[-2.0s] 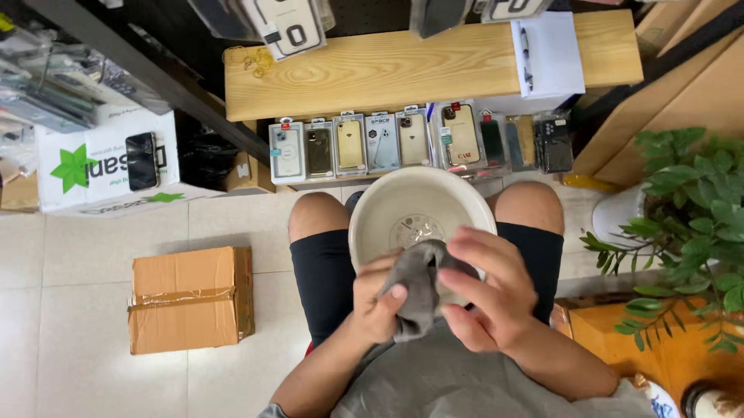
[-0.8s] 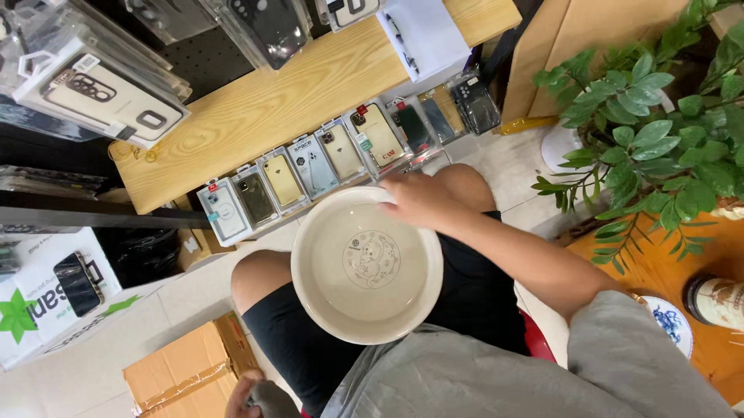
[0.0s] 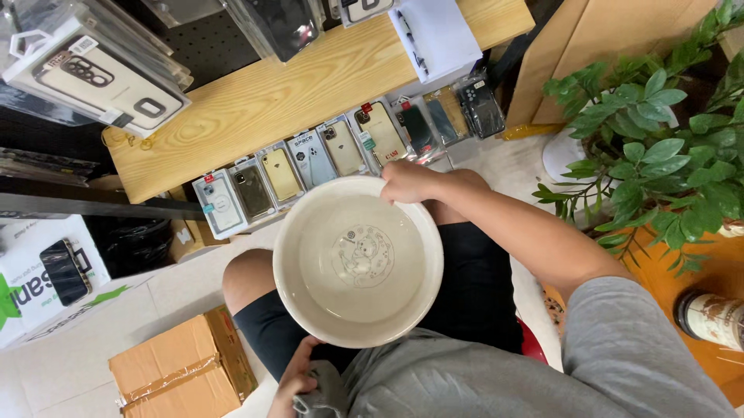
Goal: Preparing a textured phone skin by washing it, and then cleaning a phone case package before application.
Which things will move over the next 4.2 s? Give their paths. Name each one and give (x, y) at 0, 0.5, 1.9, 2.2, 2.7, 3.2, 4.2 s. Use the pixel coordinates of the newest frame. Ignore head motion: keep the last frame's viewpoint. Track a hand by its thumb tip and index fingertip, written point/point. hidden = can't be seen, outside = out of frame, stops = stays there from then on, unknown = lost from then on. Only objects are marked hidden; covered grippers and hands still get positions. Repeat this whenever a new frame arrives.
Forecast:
white plastic basin: (358, 261) (405, 169) (498, 198) (488, 201) (489, 185) (512, 173) (512, 173)
gray cleaning cloth: (322, 392) (305, 289) (297, 221) (300, 216) (308, 208) (375, 161) (372, 182)
left hand: (314, 381)/(331, 343) (282, 271)/(297, 211) (270, 222)/(271, 191) (271, 220)/(271, 188) (286, 215)/(280, 183) (381, 171)/(368, 150) (366, 184)/(371, 171)
right hand: (390, 205)/(402, 189) (472, 151)/(482, 142) (509, 233)/(521, 236) (495, 232)/(504, 234) (490, 214)/(488, 218) (448, 163)/(451, 153) (412, 161)/(414, 133)

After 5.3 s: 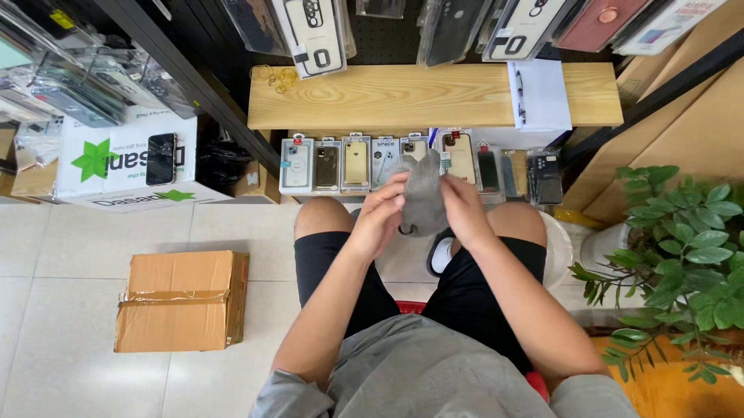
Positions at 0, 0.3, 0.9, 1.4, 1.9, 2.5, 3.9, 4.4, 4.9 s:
gray cleaning cloth: (422, 195) (416, 208) (423, 239) (414, 218) (398, 217) (436, 115) hidden hidden (418, 74)
left hand: (406, 196)/(416, 198) (416, 234)/(397, 227) (373, 203)/(371, 192) (353, 190)/(354, 193) (303, 170)/(309, 179) (311, 133)/(301, 119) unknown
right hand: (434, 183)/(437, 172) (424, 210)/(423, 194) (437, 209)/(442, 199) (491, 180)/(495, 175) (467, 194)/(464, 180) (538, 123)/(539, 115) unknown

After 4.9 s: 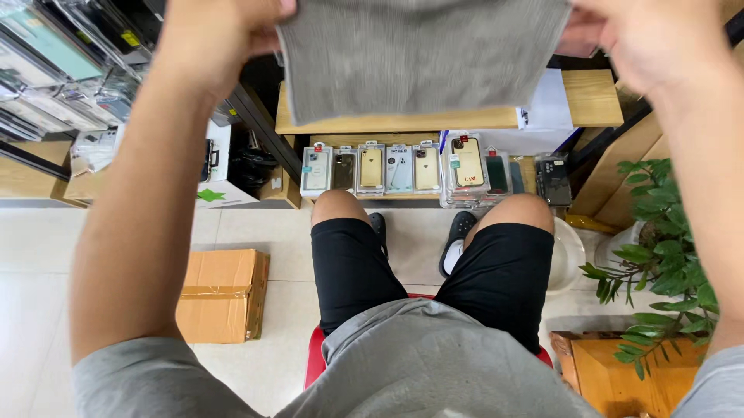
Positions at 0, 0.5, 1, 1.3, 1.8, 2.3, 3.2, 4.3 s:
gray cleaning cloth: (418, 56) (427, 116) (419, 144) (420, 141) (425, 148) (428, 144) (419, 138) (417, 140)
left hand: (290, 16)/outside (357, 99)/(358, 101) (377, 123)/(378, 128) (415, 137)/(410, 136) (430, 140)/(424, 133) (429, 138)/(427, 131) (424, 141)/(420, 129) (395, 136)/(397, 129)

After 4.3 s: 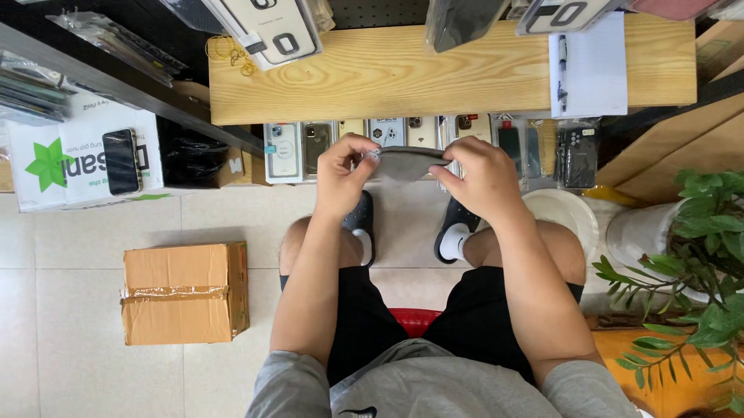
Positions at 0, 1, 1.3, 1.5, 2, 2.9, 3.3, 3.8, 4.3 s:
gray cleaning cloth: (409, 163) (428, 174) (418, 191) (412, 190) (404, 165) (411, 171) (424, 172) (417, 184) (409, 166)
left hand: (377, 159)/(378, 150) (384, 168)/(392, 158) (427, 191)/(413, 176) (417, 183)/(404, 181) (374, 145)/(372, 151) (378, 147)/(379, 140) (398, 166)/(396, 165) (408, 165)/(411, 166) (365, 141)/(378, 142)
right hand: (439, 169)/(443, 165) (457, 149)/(458, 132) (426, 167)/(425, 150) (420, 178)/(420, 162) (437, 152)/(424, 146) (456, 148)/(450, 148) (459, 131)/(454, 141) (444, 135)/(428, 140) (440, 137)/(435, 144)

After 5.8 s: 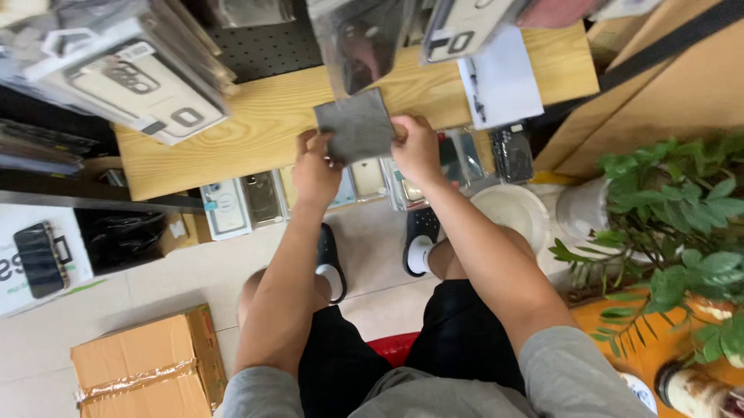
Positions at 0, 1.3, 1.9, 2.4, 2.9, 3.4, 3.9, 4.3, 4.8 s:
stack of wrapped black phone cases: (513, 153) (513, 153) (510, 148) (522, 146) (512, 147) (508, 148) (509, 170) (494, 168) (283, 156)
left hand: (340, 166)/(333, 137) (371, 255)/(368, 228) (371, 259)/(369, 231) (369, 262)/(368, 233) (368, 262)/(366, 233) (368, 263)/(366, 234) (370, 262)/(369, 234) (392, 258)/(385, 224) (269, 144)/(270, 144)
right hand: (392, 142)/(391, 120) (513, 155)/(539, 139) (498, 165)/(528, 139) (520, 155)/(548, 129) (503, 162)/(533, 132) (493, 167)/(530, 134) (496, 191)/(521, 162) (482, 213)/(494, 155) (285, 187)/(307, 132)

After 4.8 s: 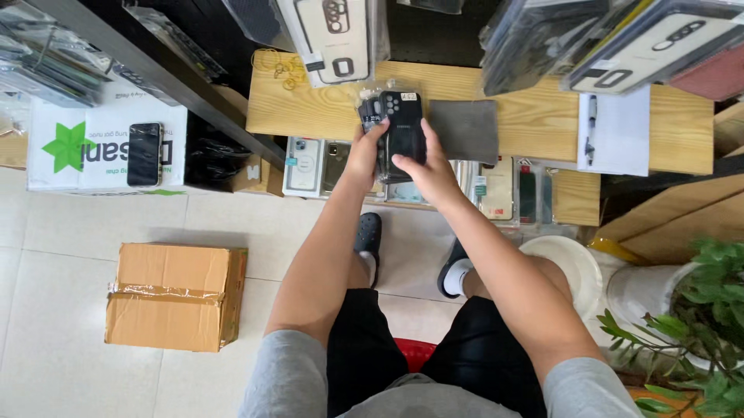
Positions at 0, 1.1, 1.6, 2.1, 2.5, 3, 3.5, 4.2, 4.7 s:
stack of wrapped black phone cases: (395, 131) (399, 99) stops
black phone case in clear dodo bag: hidden (369, 145) (469, 136) (470, 142) (493, 130) (499, 142) (493, 144) (511, 163) (513, 127)
left hand: (388, 117)/(383, 118) (357, 148)/(349, 123) (468, 163)/(454, 134) (462, 163)/(457, 157) (470, 175)/(465, 148) (462, 180)/(451, 163) (450, 149)/(447, 136) (467, 162)/(450, 133) (476, 179)/(471, 177)
right hand: (389, 159)/(422, 118) (410, 124)/(422, 110) (490, 143)/(492, 141) (491, 155)/(495, 155) (515, 133)/(514, 133) (536, 133)/(528, 119) (527, 149)/(534, 136) (574, 150)/(565, 155) (548, 136)/(551, 120)

